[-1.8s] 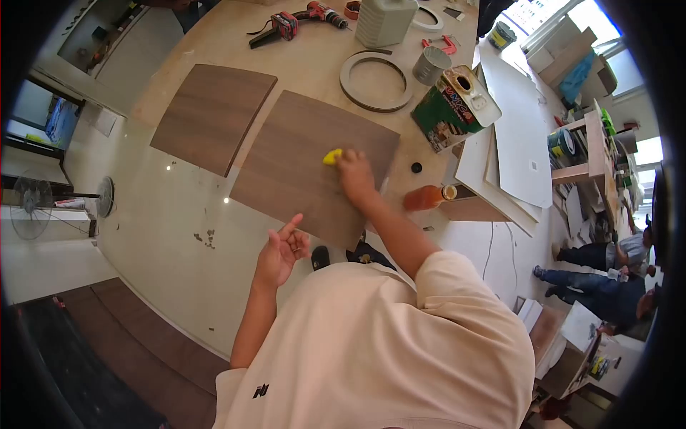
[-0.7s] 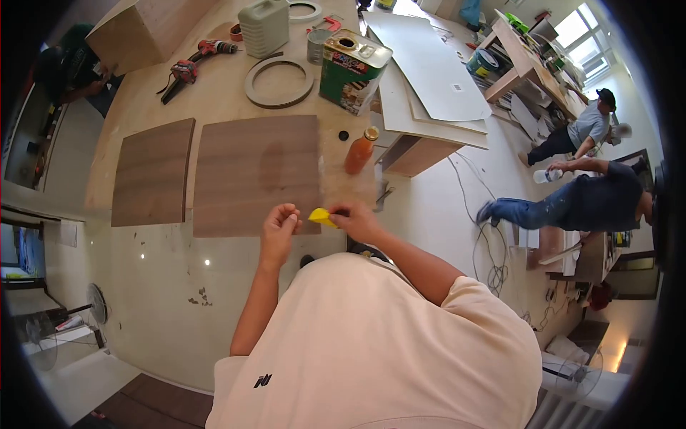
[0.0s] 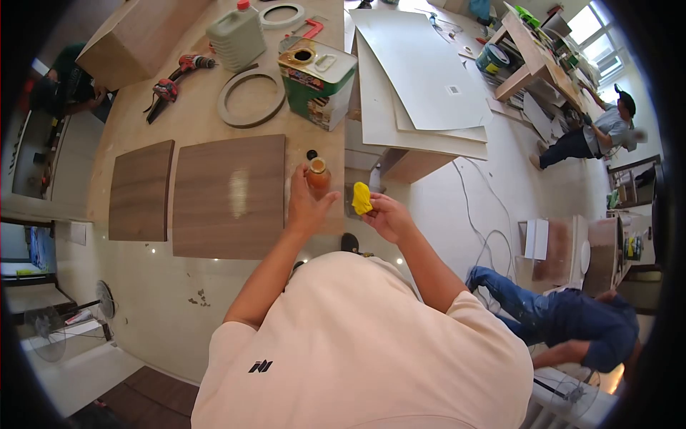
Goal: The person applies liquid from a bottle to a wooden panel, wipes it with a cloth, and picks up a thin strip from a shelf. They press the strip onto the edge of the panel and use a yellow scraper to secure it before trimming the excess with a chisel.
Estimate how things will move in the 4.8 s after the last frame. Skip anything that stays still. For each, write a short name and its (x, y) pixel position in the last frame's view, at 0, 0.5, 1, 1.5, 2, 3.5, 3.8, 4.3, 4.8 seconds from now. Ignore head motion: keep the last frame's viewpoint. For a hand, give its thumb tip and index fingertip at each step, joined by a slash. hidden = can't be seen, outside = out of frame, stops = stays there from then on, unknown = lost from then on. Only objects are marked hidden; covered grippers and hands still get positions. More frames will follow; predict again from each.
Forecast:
yellow cloth: (361, 197) (336, 191) (310, 208) stops
bottle of orange liquid: (317, 178) (292, 195) (250, 241) (256, 224) (301, 160) (310, 159) stops
black bottle cap: (312, 154) (312, 154) (312, 155) (314, 161) (349, 162) (304, 146) (309, 142) (313, 141) (301, 148)
left hand: (333, 192)/(307, 165) (315, 197)/(291, 185) (273, 239)/(240, 227) (276, 228)/(251, 210) (316, 173)/(299, 154) (317, 171)/(301, 151) (317, 170)/(301, 155) stops
right hand: (372, 199)/(364, 194) (345, 191)/(343, 187) (316, 164)/(319, 152) (315, 160)/(312, 150) (356, 166)/(348, 144) (302, 153)/(289, 142) (302, 151)/(297, 134) (311, 151)/(306, 131) (286, 160)/(292, 141)

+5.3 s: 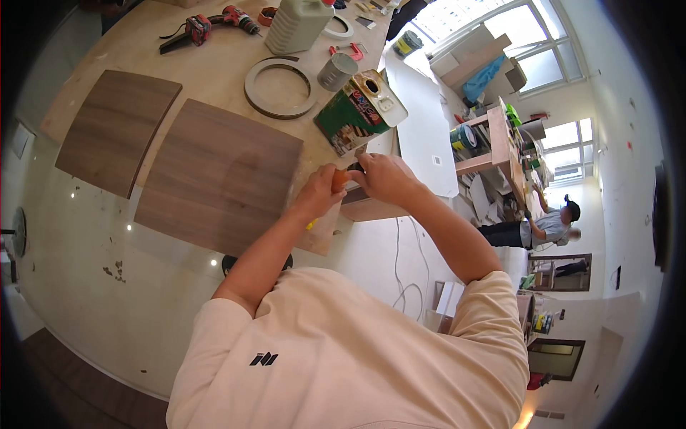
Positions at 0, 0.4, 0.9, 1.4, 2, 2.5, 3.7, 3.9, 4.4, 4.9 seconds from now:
left hand: (343, 194)/(335, 174) (343, 193)/(336, 171) (343, 194)/(336, 176) (344, 193)/(338, 178) (344, 194)/(337, 179) (349, 194)/(341, 177) (353, 195)/(346, 182) (345, 197)/(340, 177) (350, 198)/(342, 174) (342, 199)/(335, 179)

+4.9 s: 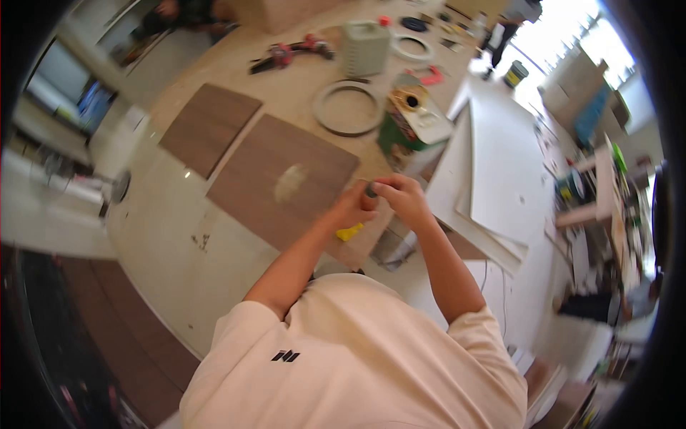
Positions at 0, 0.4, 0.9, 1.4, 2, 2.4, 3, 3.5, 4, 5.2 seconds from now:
yellow cloth: (349, 231) (349, 231) (340, 226) (330, 192) (214, 141) (197, 142) (159, 103) (149, 109) (152, 109) (162, 108)
bottle of orange liquid: (369, 199) (349, 196) (192, 245) (135, 197) (155, 91) (172, 88) stops
black bottle cap: (372, 190) (340, 183) (163, 242) (111, 189) (137, 76) (160, 74) stops
left hand: (374, 214)/(371, 194) (361, 213)/(354, 194) (198, 255)/(190, 239) (136, 199)/(132, 191) (157, 91)/(156, 84) (172, 87)/(171, 82) (165, 90)/(163, 81) (153, 111)/(157, 112) (156, 111)/(160, 111) (171, 117)/(173, 116)
right hand: (377, 187)/(375, 183) (382, 209)/(385, 199) (337, 234)/(346, 227) (328, 196)/(329, 194) (221, 139)/(217, 144) (199, 145)/(202, 145) (163, 107)/(168, 106) (154, 111)/(159, 109) (161, 110)/(164, 114) (165, 122)/(169, 122)

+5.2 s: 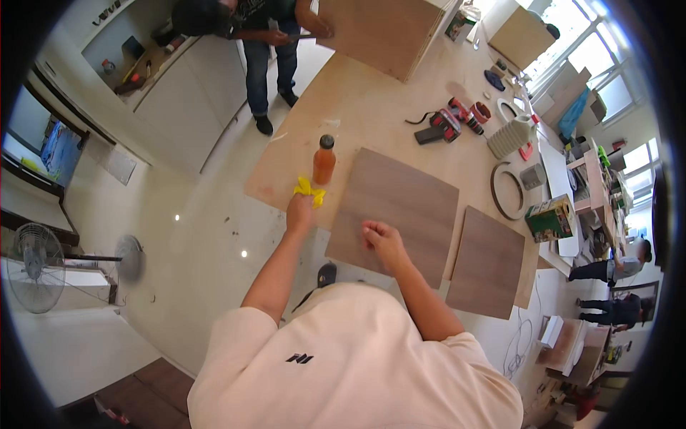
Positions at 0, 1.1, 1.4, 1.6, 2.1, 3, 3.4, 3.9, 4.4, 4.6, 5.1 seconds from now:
yellow cloth: (310, 191) (315, 198) (317, 201) (321, 200) (320, 198) stops
left hand: (310, 202)/(309, 198) (311, 201)/(309, 201) (309, 205)/(307, 203) (312, 203)/(312, 199) (311, 198)/(310, 193) (173, 170)/(179, 177) (88, 147)/(97, 130) (105, 109)/(121, 99) (136, 122)/(139, 119) (109, 104)/(113, 101) (118, 160)/(117, 166)
right hand: (364, 229)/(362, 226) (365, 238)/(361, 235) (349, 231)/(346, 228) (320, 229)/(319, 226) (330, 228)/(328, 223) (168, 168)/(173, 172) (125, 119)/(124, 123) (121, 99)/(125, 103) (114, 107)/(116, 104) (128, 100)/(132, 101) (115, 40)/(116, 44)

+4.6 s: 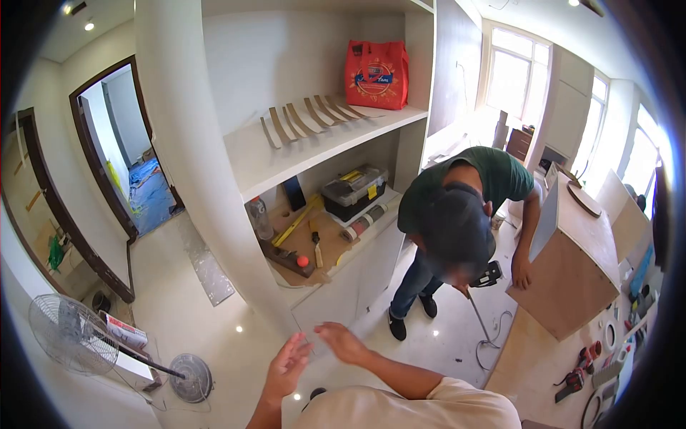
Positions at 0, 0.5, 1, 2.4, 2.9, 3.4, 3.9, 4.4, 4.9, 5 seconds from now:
thin edge banding strip: (279, 127) (279, 127) (279, 127) (331, 67) (441, 295) outside outside outside outside outside
left hand: (304, 355)/(309, 350) (263, 370)/(259, 375) (257, 358)/(257, 364) (264, 349)/(265, 353) (351, 337)/(386, 299) outside outside outside outside outside
right hand: (320, 336)/(318, 331) (326, 235)/(324, 240) (307, 153)/(317, 147) (325, 50)/(342, 52) (513, 406)/(527, 392) outside unknown

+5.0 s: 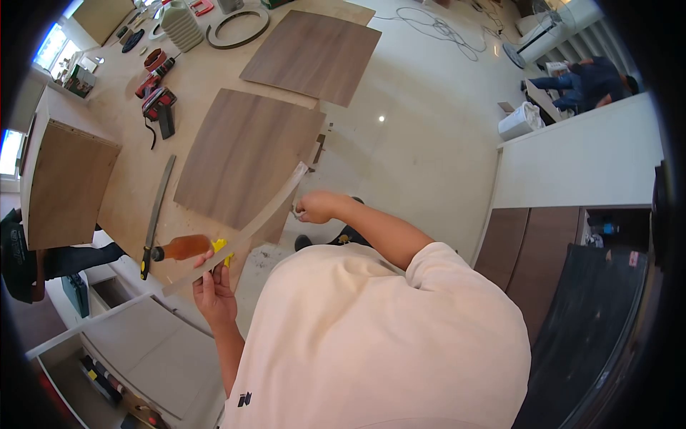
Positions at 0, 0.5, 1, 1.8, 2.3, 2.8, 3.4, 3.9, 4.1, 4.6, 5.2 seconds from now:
thin edge banding strip: (247, 233) (286, 158) (276, 137) (337, 116) (356, 136) (365, 210) (364, 198) (365, 124) (375, 90) (392, 63) (389, 68)
left hand: (204, 272)/(201, 256) (240, 204)/(236, 187) (236, 173)/(234, 158) (335, 140)/(323, 129) (368, 176)/(354, 166) (390, 265)/(374, 258) (388, 249)/(374, 242) (377, 143)/(366, 136) (381, 112)/(372, 105) (375, 92)/(369, 85) (380, 92)/(370, 87)
right hand: (303, 219)/(304, 215) (367, 108)/(366, 109) (362, 95)/(361, 94) (384, 46)/(383, 45) (380, 72)/(377, 72) (361, 117)/(356, 115) (360, 102)/(352, 101) (379, 57)/(374, 58) (382, 40)/(380, 42) (399, 23)/(392, 35) (406, 34)/(396, 33)

